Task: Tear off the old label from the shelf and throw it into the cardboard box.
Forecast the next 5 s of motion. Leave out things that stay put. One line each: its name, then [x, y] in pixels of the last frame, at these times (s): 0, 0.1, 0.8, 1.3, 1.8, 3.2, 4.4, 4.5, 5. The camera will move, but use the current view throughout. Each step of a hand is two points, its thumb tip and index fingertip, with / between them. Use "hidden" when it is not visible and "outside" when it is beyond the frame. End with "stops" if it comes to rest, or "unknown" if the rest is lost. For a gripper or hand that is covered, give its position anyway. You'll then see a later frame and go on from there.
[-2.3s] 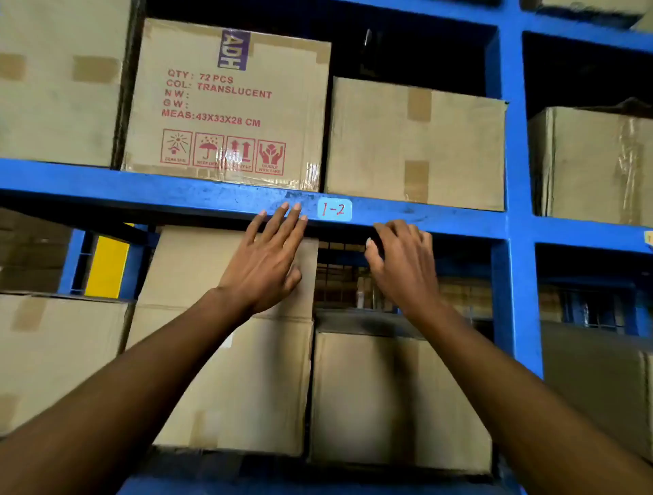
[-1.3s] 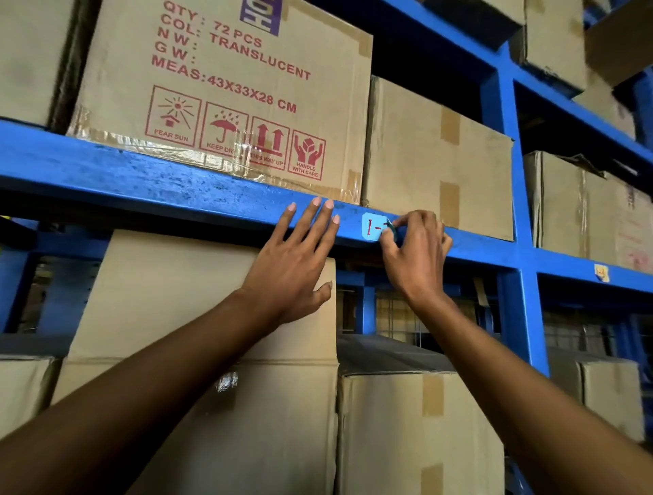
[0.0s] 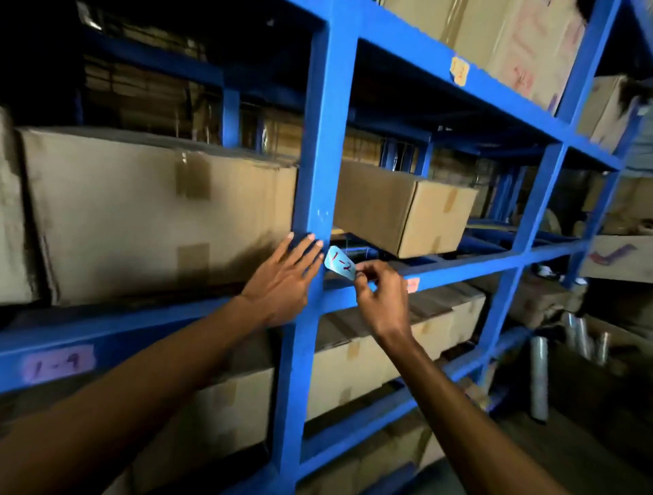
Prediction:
old light blue 1-2 label: [341, 262] [342, 289] outside outside stops
old purple 1-4 label: [58, 363] [58, 363] [58, 363] [58, 363] [58, 363] [3, 392] outside outside outside
left hand: [301, 292]/[308, 261] [303, 310]/[310, 275] [287, 440]/[302, 391] [289, 442]/[306, 393] [199, 452]/[221, 386] outside [288, 464]/[295, 415] [289, 466]/[297, 418] unknown
right hand: [362, 275]/[353, 268] [362, 302]/[355, 296] outside outside [270, 456]/[265, 453] [76, 375]/[73, 379] outside outside unknown

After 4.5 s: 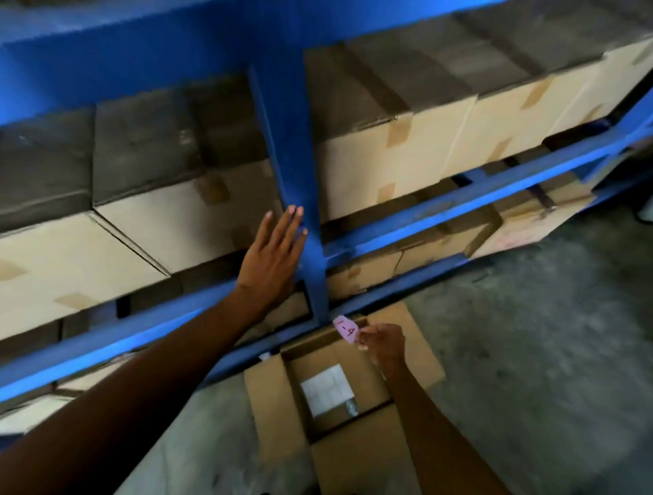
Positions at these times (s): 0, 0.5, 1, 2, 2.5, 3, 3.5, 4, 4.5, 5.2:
old purple 1-4 label: [346, 328] [323, 361] [300, 394] stops
old pale orange 1-3 label: hidden hidden hidden hidden hidden hidden hidden hidden [333, 233] [335, 374]

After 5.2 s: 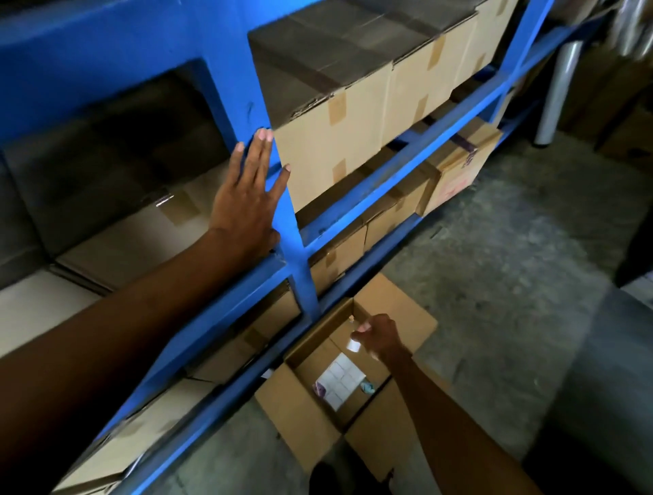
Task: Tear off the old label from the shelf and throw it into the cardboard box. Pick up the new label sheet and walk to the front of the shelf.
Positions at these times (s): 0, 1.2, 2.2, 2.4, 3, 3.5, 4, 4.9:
old salmon pink 1-5 label: outside outside outside outside [380, 79] [352, 308] [347, 352] hidden
left hand: [282, 226]/[286, 160] [319, 181]/[321, 124] [366, 53]/outside [361, 51]/outside [275, 169]/[274, 112] [279, 244]/[282, 197] [284, 246]/[291, 195] outside
right hand: [350, 336]/[355, 338] [390, 241]/[389, 242] outside outside [389, 83]/[395, 99] [357, 311]/[363, 315] [364, 331]/[371, 328] outside

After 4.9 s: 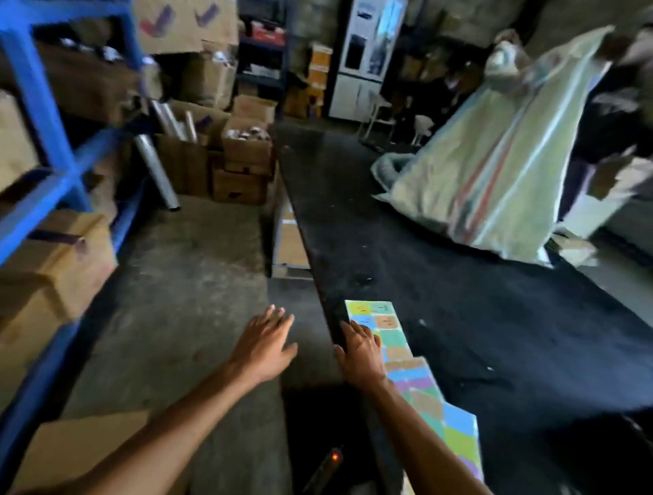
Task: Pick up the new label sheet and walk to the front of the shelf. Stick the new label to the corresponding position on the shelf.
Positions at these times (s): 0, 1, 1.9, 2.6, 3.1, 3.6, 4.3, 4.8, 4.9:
multicolored numbered label sheet: [377, 329] [334, 323] hidden hidden hidden hidden hidden hidden hidden
new green 1-2 label: [358, 307] [315, 299] hidden hidden hidden hidden hidden hidden hidden
new blue 1-4 label: [362, 322] [318, 315] hidden hidden hidden hidden hidden hidden hidden
left hand: [299, 341]/[292, 310] [314, 332]/[298, 313] unknown
right hand: [334, 346]/[341, 319] [345, 340]/[345, 335] unknown

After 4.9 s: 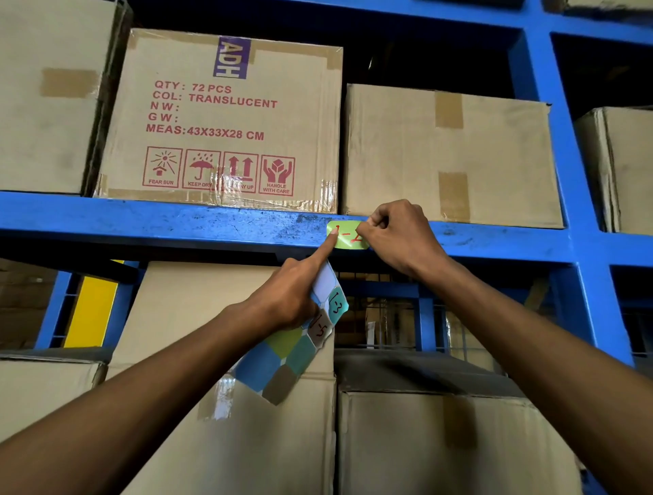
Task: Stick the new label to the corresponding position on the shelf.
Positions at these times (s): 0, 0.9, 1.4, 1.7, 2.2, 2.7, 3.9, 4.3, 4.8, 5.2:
multicolored numbered label sheet: [295, 336] [291, 336] [291, 345] [283, 347] [293, 336] [299, 368] outside outside outside outside
left hand: [319, 304]/[334, 220] [313, 304]/[338, 222] [312, 306]/[336, 223] [305, 310]/[333, 227] [319, 301]/[331, 213] [327, 335]/[326, 249] outside outside outside outside
right hand: [360, 223]/[366, 234] [366, 221]/[367, 230] [373, 219]/[388, 222] [372, 253]/[349, 210] [381, 267]/[363, 214] [392, 300]/[382, 252] outside outside outside outside

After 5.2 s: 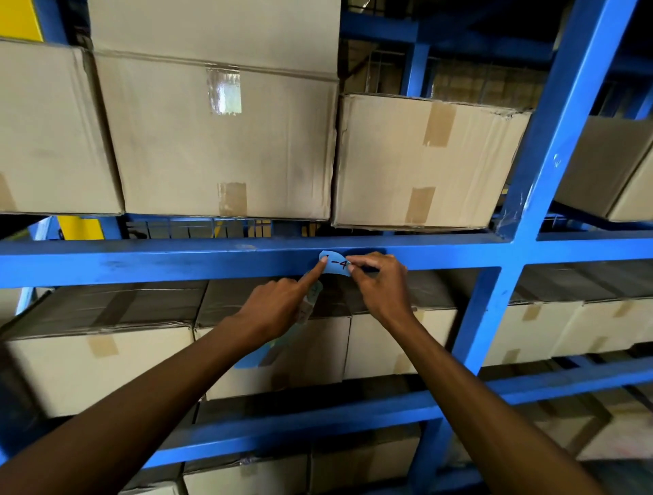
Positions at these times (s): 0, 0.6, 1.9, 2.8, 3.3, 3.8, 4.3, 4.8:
multicolored numbered label sheet: [283, 334] [272, 345] [242, 354] [257, 344] [312, 340] [513, 323] [640, 289] outside
left hand: [302, 301]/[323, 249] [306, 298]/[322, 244] [293, 295]/[323, 254] [294, 291]/[325, 243] [328, 309]/[338, 248] [498, 278]/[497, 219] outside [652, 165]/outside
right hand: [348, 264]/[347, 253] [349, 258]/[351, 250] [345, 263]/[363, 290] [358, 289]/[352, 244] [384, 285]/[381, 251] [554, 275]/[541, 262] outside/[650, 247] outside

